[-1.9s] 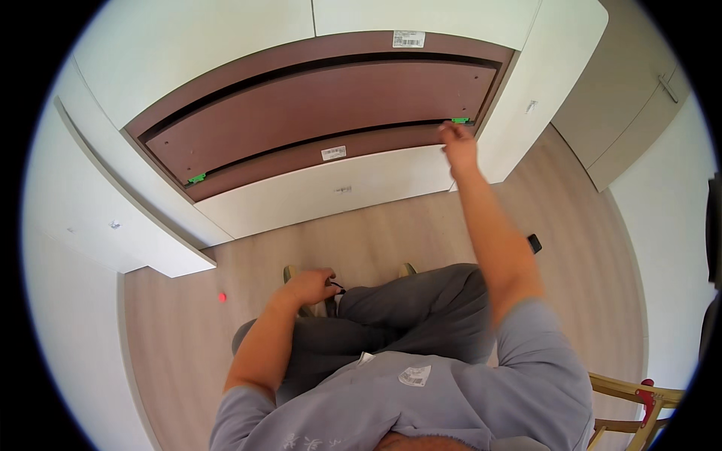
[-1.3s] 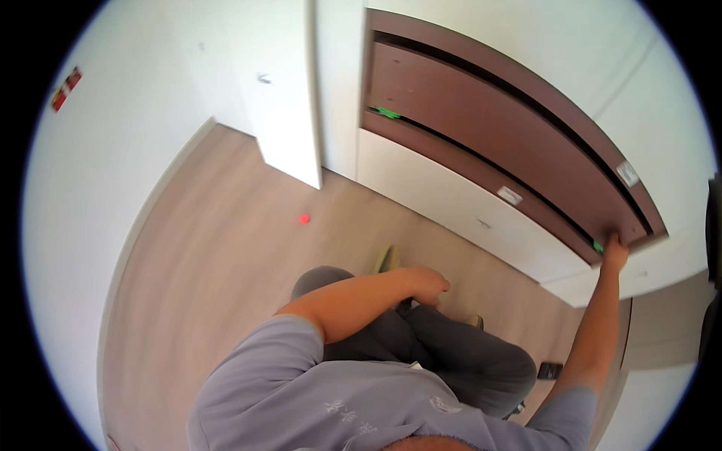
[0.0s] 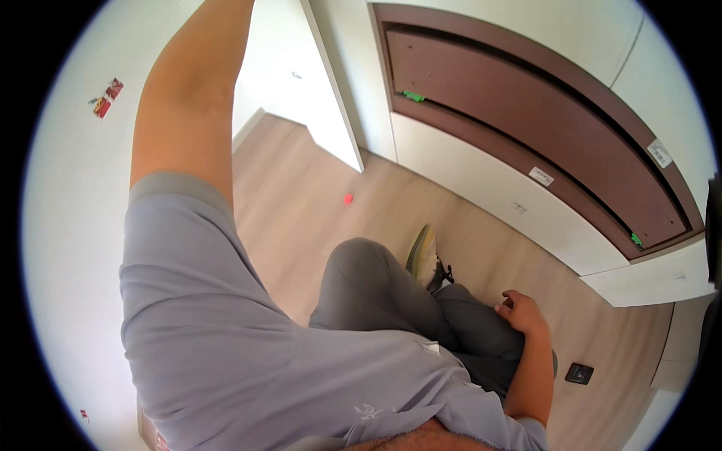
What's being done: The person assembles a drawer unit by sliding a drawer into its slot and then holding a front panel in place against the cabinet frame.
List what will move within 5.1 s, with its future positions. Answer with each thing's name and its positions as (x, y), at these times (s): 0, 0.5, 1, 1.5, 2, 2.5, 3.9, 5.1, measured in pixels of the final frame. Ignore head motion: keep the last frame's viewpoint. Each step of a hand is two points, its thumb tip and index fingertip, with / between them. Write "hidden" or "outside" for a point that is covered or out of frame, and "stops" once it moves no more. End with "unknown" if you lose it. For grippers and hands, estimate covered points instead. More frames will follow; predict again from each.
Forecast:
white drawer front panel: (296, 68) (259, 90) (235, 126) (228, 180) (326, 254) (372, 256) (144, 94) (560, 255)
left hand: outside (216, 40)/(192, 46) (196, 118)/(195, 121) (123, 229)/(131, 215) (179, 274)/(191, 254) (197, 240)/(213, 219) (230, 121)/(364, 128) (342, 226)/(368, 210)
right hand: (498, 308)/(506, 294) (496, 310)/(504, 295) (495, 312)/(502, 298) (479, 266)/(481, 259) (501, 275)/(485, 261) (562, 337)/(540, 309) (434, 268)/(433, 243) (603, 322)/(605, 273)

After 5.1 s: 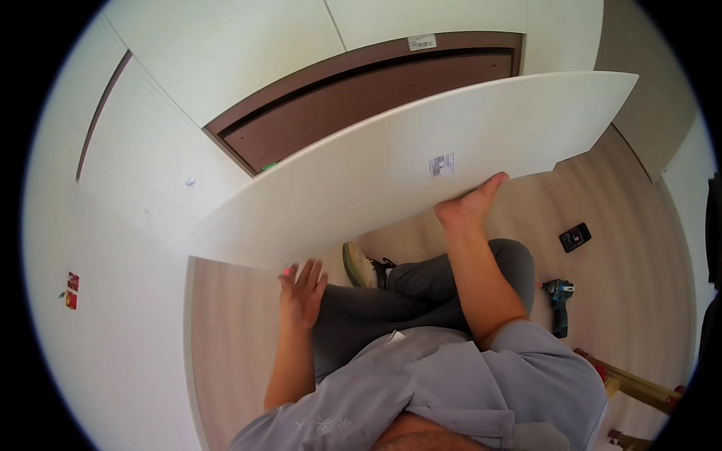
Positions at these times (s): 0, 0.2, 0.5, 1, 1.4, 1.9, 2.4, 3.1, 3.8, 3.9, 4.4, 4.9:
white drawer front panel: (406, 169) (388, 157) (371, 146) (370, 132) (368, 117) (371, 109) (371, 108) (367, 104) (363, 99) stops
left hand: (271, 276)/(289, 260) (259, 238)/(281, 213) (249, 210)/(265, 189) (254, 185)/(272, 173) (255, 178)/(271, 169) (256, 174)/(270, 168) (258, 165)/(276, 163) (256, 164)/(276, 162) stops
right hand: (507, 175)/(475, 149) (484, 154)/(457, 137) (496, 126)/(481, 125) (464, 116)/(451, 129) (460, 114)/(451, 133) (458, 112)/(453, 135) (455, 111)/(455, 138) (455, 111)/(455, 135) stops

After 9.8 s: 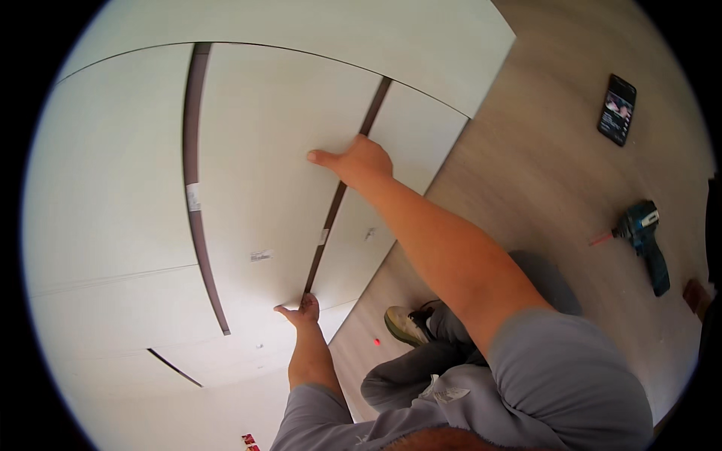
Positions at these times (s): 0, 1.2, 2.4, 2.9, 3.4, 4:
white drawer front panel: (264, 220) (265, 218) (266, 219) (280, 217) (280, 217) (266, 219)
right hand: (309, 159)/(350, 158) (310, 159)/(350, 159) (314, 156)/(353, 153) (319, 144)/(359, 146) (321, 143)/(359, 144) (310, 159)/(351, 156)

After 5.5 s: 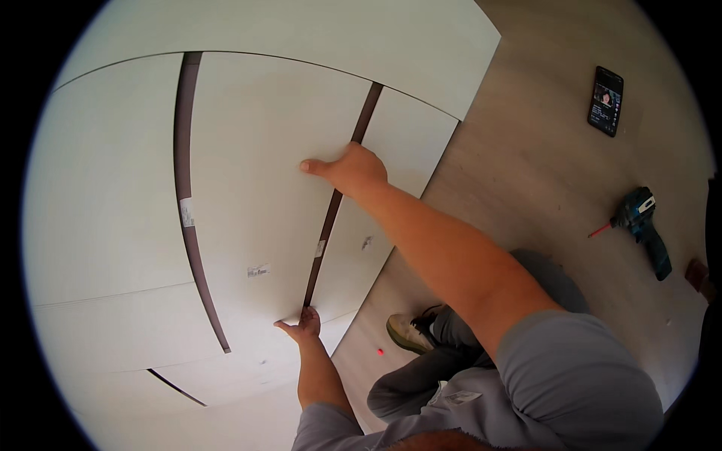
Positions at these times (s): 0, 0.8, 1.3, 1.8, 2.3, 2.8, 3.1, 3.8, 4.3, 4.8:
white drawer front panel: (258, 233) (284, 213) (284, 218) (268, 214) (259, 212) (262, 215) (260, 214) (261, 232) stops
left hand: (272, 323)/(293, 308) (281, 316)/(302, 298) (285, 301)/(304, 289) (276, 299)/(306, 290) (276, 297)/(305, 287) (276, 298)/(305, 291) (277, 298)/(304, 296) (274, 306)/(251, 312) stops
right hand: (303, 170)/(344, 169) (323, 139)/(354, 142) (339, 97)/(377, 103) (322, 86)/(368, 95) (318, 84)/(363, 94) (317, 85)/(364, 96) (317, 75)/(357, 88) (323, 86)/(269, 43) stops

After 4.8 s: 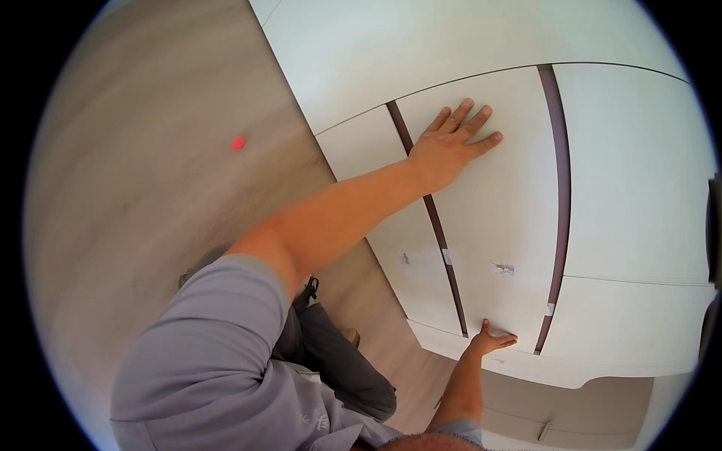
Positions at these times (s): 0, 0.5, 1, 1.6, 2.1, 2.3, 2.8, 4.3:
white drawer front panel: (500, 233) (500, 235) (497, 233) (489, 231) (494, 232) (495, 239) (492, 245) (494, 254)
left hand: (461, 152)/(497, 138) (460, 151)/(498, 138) (460, 148)/(493, 132) (454, 147)/(484, 123) (448, 138)/(479, 115) (444, 134)/(477, 110) (437, 124)/(471, 100) (481, 157)/(548, 149)
right hand: (487, 322)/(517, 336) (487, 322)/(518, 337) (484, 321)/(515, 336) (483, 316)/(513, 331) (484, 314)/(514, 331) (483, 312)/(514, 330) (480, 313)/(511, 328) (483, 308)/(464, 289)

